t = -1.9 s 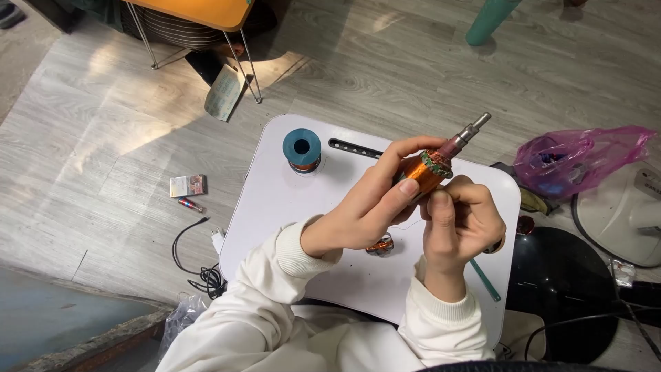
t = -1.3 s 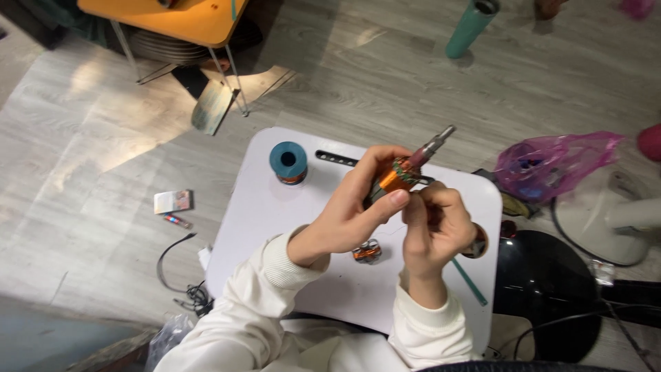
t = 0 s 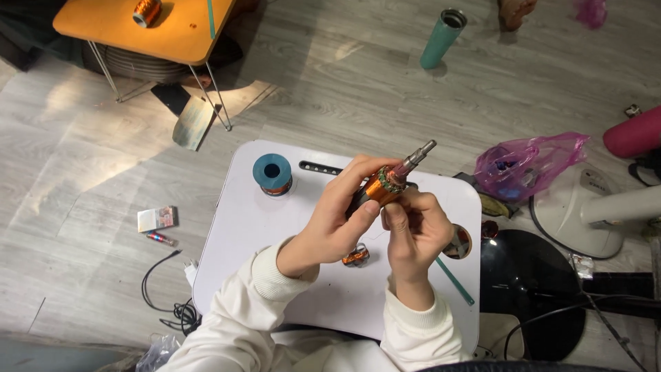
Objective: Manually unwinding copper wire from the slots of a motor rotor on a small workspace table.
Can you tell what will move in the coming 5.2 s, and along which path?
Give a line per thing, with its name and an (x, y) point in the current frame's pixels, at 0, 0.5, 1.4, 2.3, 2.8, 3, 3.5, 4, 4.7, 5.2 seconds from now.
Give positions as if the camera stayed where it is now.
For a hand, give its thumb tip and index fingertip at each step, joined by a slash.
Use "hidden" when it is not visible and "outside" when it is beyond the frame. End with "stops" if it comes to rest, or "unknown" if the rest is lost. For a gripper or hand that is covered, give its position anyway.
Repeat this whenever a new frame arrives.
left hand: (375, 199)/(396, 160) (380, 204)/(398, 157) (377, 184)/(395, 149) (377, 197)/(397, 159) (376, 204)/(396, 165) (376, 193)/(397, 167) (373, 195)/(400, 157) (378, 203)/(397, 167) (368, 208)/(393, 172) (364, 210)/(390, 175)
right hand: (389, 197)/(390, 206) (391, 196)/(391, 208) (398, 190)/(394, 201) (393, 197)/(390, 212) (393, 208)/(389, 221) (394, 201)/(390, 219) (397, 202)/(393, 214) (403, 209)/(405, 217) (398, 213)/(402, 215) (392, 211)/(395, 218)

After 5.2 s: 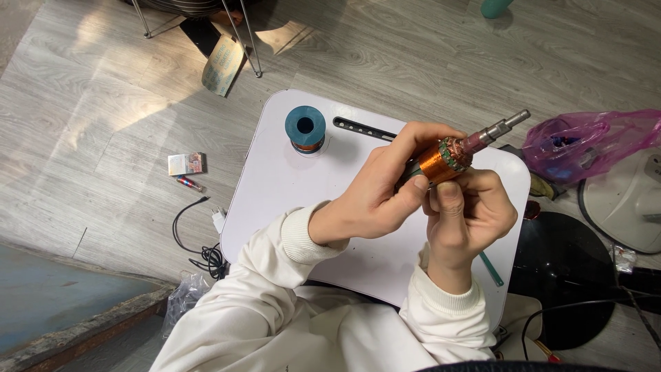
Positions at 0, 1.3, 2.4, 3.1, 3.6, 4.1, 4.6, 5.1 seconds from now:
copper-wound motor rotor: (441, 160) (455, 154) (446, 161) (443, 162) (437, 163) (447, 155) (453, 155) (442, 160)
left hand: (428, 179)/(457, 140) (438, 159)/(470, 133) (435, 182)/(463, 138) (429, 180)/(461, 140) (438, 186)/(458, 144) (447, 170)/(455, 147) (434, 154)/(469, 130) (443, 179)/(460, 137)

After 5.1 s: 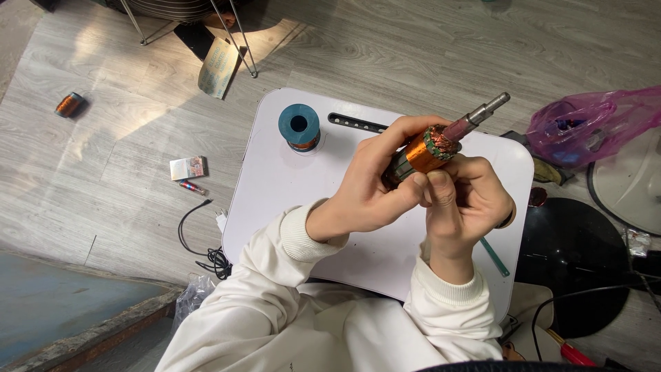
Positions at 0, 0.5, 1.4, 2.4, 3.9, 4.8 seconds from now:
left hand: (429, 171)/(447, 126) (437, 167)/(458, 119) (417, 164)/(449, 120) (432, 163)/(446, 122) (423, 159)/(455, 115) (418, 162)/(448, 111)

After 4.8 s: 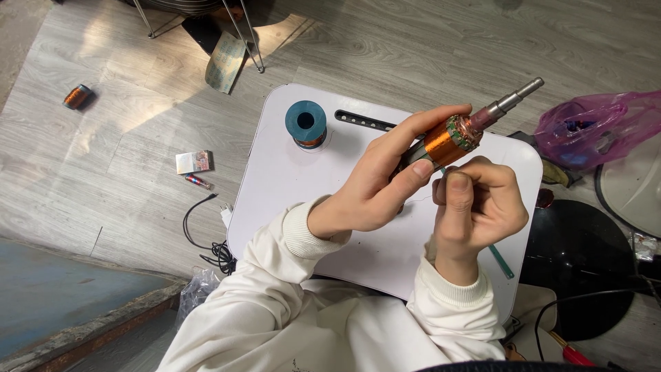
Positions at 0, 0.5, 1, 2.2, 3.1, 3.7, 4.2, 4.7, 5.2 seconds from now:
copper-wound motor rotor: (448, 142) (451, 146) (462, 141) (449, 148) (442, 145) (433, 150) stops
left hand: (431, 161)/(462, 109) (433, 164)/(467, 117) (432, 156)/(468, 109) (459, 173)/(471, 120) (454, 173)/(461, 117) (425, 171)/(453, 122) (425, 170)/(449, 125) (431, 176)/(449, 132) (426, 175)/(450, 129)
right hand: (461, 171)/(455, 178) (463, 173)/(461, 180) (466, 168)/(461, 173) (461, 170)/(457, 174) (467, 167)/(460, 173) (452, 172)/(449, 170) (450, 168)/(446, 181) (447, 172)/(444, 182) (452, 175)/(449, 182)

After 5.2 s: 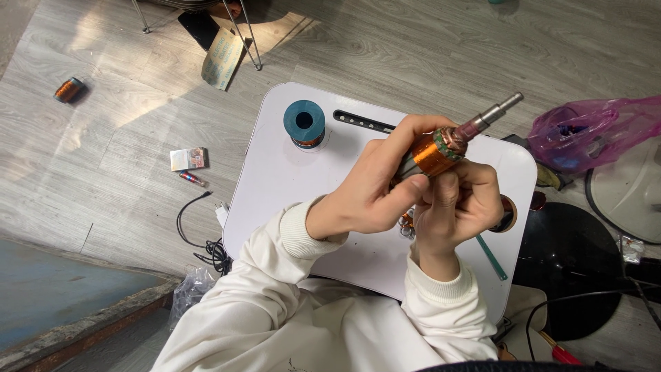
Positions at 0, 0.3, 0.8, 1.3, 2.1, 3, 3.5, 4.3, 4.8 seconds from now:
copper-wound motor rotor: (436, 153) (434, 158) (433, 166) (435, 168) (444, 149) (436, 140) (435, 151) (436, 158) (449, 151)
left hand: (428, 174)/(451, 129) (416, 174)/(452, 136) (411, 173)/(455, 142) (412, 180)/(451, 140) (428, 154)/(446, 138) (421, 151)/(457, 108) (423, 165)/(454, 126) (429, 180)/(455, 133) (432, 156)/(461, 118)

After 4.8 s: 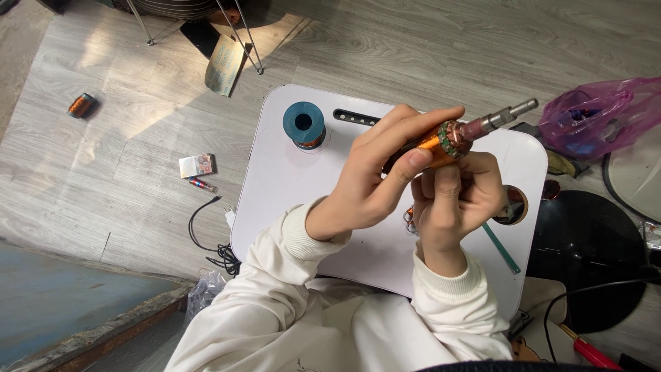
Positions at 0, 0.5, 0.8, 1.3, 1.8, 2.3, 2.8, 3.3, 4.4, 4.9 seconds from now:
copper-wound motor rotor: (441, 145) (429, 145) (427, 145) (428, 152) (446, 146) (432, 143) (428, 145) (443, 139) (429, 151) (429, 151)
left hand: (423, 151)/(452, 111) (417, 162)/(451, 111) (413, 160)/(445, 113) (414, 175)/(448, 121) (424, 163)/(454, 103) (423, 166)/(454, 106) (417, 166)/(448, 109) (426, 160)/(455, 98) (413, 171)/(448, 123) (413, 172)/(452, 122)
right hand: (447, 163)/(446, 175) (441, 167)/(440, 173) (442, 170)/(440, 176) (447, 174)/(443, 173) (452, 170)/(451, 172) (444, 163)/(442, 171) (437, 173)/(440, 176) (448, 162)/(447, 169) (443, 175)/(443, 179) (444, 176)/(443, 179)

